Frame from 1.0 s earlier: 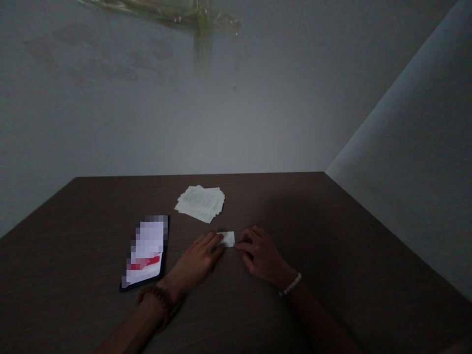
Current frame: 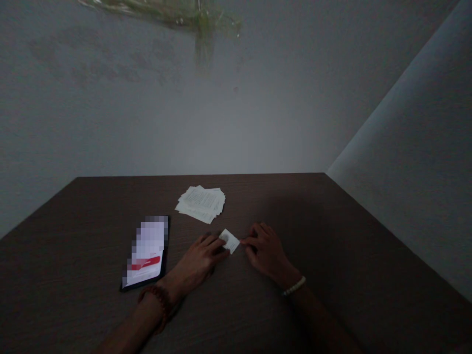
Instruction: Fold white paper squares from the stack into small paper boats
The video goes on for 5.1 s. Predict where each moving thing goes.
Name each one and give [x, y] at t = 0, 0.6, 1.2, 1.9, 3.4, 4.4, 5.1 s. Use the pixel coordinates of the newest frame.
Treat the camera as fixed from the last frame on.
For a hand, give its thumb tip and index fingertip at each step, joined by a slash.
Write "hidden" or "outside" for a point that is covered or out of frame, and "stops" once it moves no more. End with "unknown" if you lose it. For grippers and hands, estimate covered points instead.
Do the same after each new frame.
folded white paper square: [229, 241] [230, 243] [228, 246] [227, 246] [234, 247] [233, 249] [234, 250]
left hand: [214, 260]/[231, 254] [215, 256]/[229, 253] [225, 257]/[228, 253] [221, 249]/[228, 246] [220, 265]/[230, 263] [212, 262]/[229, 258] [220, 258]/[227, 261]
right hand: [248, 247]/[240, 245] [245, 244]/[239, 244] [242, 248]/[237, 249] [238, 253]/[233, 253] [240, 255]/[238, 246] [237, 258]/[234, 243] [236, 261]/[234, 246]

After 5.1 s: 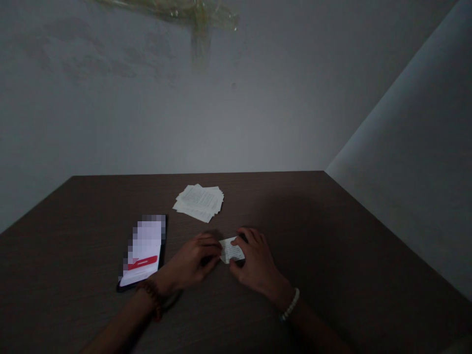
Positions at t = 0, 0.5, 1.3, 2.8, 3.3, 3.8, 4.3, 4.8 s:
left hand: [218, 258]/[225, 261] [222, 250]/[225, 251] [220, 249]/[222, 251] [220, 249]/[224, 254] [221, 250]/[224, 254] [221, 250]/[225, 255] [223, 252]/[226, 252] [222, 254]/[226, 250]
right hand: [234, 261]/[232, 246] [230, 263]/[231, 249] [231, 262]/[231, 249] [228, 258]/[226, 252] stops

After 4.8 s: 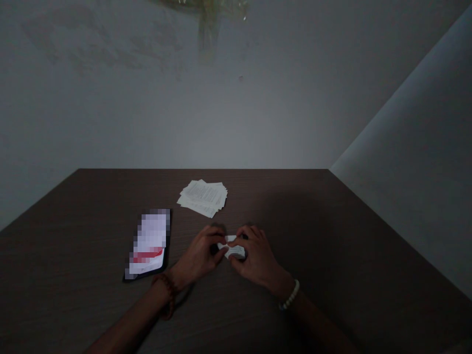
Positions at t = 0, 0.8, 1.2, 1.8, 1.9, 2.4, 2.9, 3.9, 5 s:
left hand: [226, 248]/[229, 245] [223, 253]/[224, 242] [214, 244]/[220, 239] [211, 238]/[217, 241] [212, 238]/[217, 240] [214, 239]/[216, 231] [213, 240]/[216, 231] [212, 236]/[217, 231] [212, 266]/[227, 255]
right hand: [232, 257]/[229, 246] [232, 257]/[230, 246] [232, 258]/[229, 246] [231, 257]/[228, 246] [230, 255]/[228, 247] [227, 255]/[225, 248] [228, 256]/[215, 249] [237, 263]/[225, 259] [237, 257]/[227, 248]

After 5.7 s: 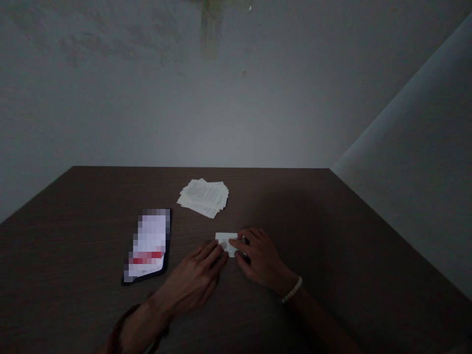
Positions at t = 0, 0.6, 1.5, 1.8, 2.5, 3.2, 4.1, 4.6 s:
left hand: [214, 273]/[229, 256] [213, 273]/[230, 259] [216, 275]/[229, 261] [215, 276]/[229, 264] [213, 277]/[234, 260] [215, 278]/[232, 263] stops
right hand: [238, 253]/[230, 245] [238, 253]/[229, 245] [245, 257]/[238, 255] [241, 258]/[237, 258] [235, 250]/[234, 247] [235, 249]/[234, 240] [234, 247]/[233, 241] [234, 256]/[235, 251]

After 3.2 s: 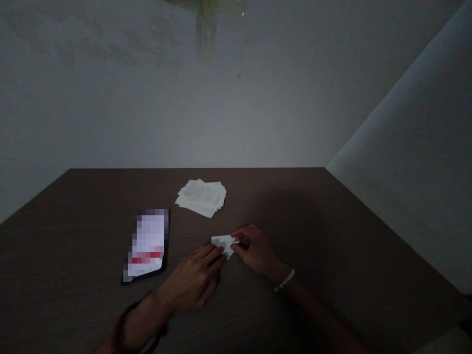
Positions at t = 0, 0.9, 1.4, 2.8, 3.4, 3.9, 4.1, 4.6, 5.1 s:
right hand: [233, 247]/[231, 238] [232, 245]/[231, 240] [232, 254]/[233, 249] [232, 247]/[234, 244] [231, 245]/[235, 245] [231, 244]/[235, 244] [231, 245]/[235, 245] [231, 245]/[234, 242] [232, 245]/[233, 240]

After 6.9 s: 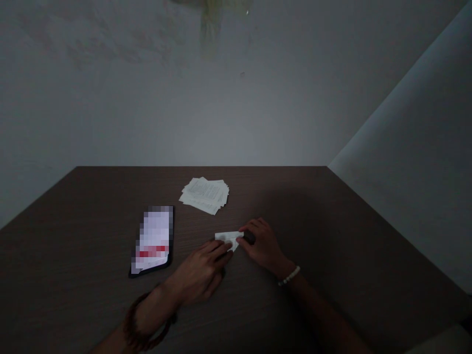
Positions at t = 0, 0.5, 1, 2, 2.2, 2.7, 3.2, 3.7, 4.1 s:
left hand: [218, 274]/[235, 257] [217, 273]/[236, 256] [217, 272]/[236, 256] [221, 270]/[237, 258] [221, 271]/[238, 258] [222, 271]/[237, 258] [219, 250]/[229, 245] [223, 249]/[227, 241] [224, 250]/[228, 246]
right hand: [238, 239]/[239, 233] [243, 248]/[236, 248] [247, 250]/[237, 249] [251, 245]/[245, 240] [249, 253]/[234, 250] [253, 244]/[242, 241] [238, 244]/[246, 241] [236, 248]/[234, 238] [235, 250]/[233, 249]

